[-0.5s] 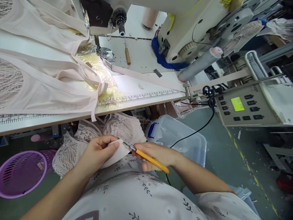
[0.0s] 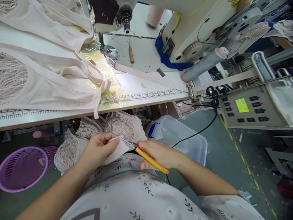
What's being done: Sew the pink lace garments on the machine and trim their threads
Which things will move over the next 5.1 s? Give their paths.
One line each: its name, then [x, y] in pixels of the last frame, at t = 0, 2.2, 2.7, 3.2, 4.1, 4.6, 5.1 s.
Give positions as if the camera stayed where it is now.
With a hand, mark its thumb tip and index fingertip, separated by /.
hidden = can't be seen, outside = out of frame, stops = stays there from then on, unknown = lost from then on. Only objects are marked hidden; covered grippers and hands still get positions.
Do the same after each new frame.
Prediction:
scissors with yellow and red handles: [142, 153] [94, 81] [160, 144] [155, 167] [121, 143] [127, 139] [141, 142]
pink lace bra: [102, 134] [78, 144] stops
pink lace bra: [43, 82] [18, 90] [42, 174] [108, 163] [95, 175] [105, 157] [124, 151]
left hand: [122, 142]/[117, 148] outside unknown
right hand: [134, 168]/[146, 155] [93, 89]/[104, 86] [132, 153]/[145, 147] [140, 176]/[142, 169] [119, 168]/[127, 141] [115, 155]/[120, 147] [125, 150]/[132, 144]

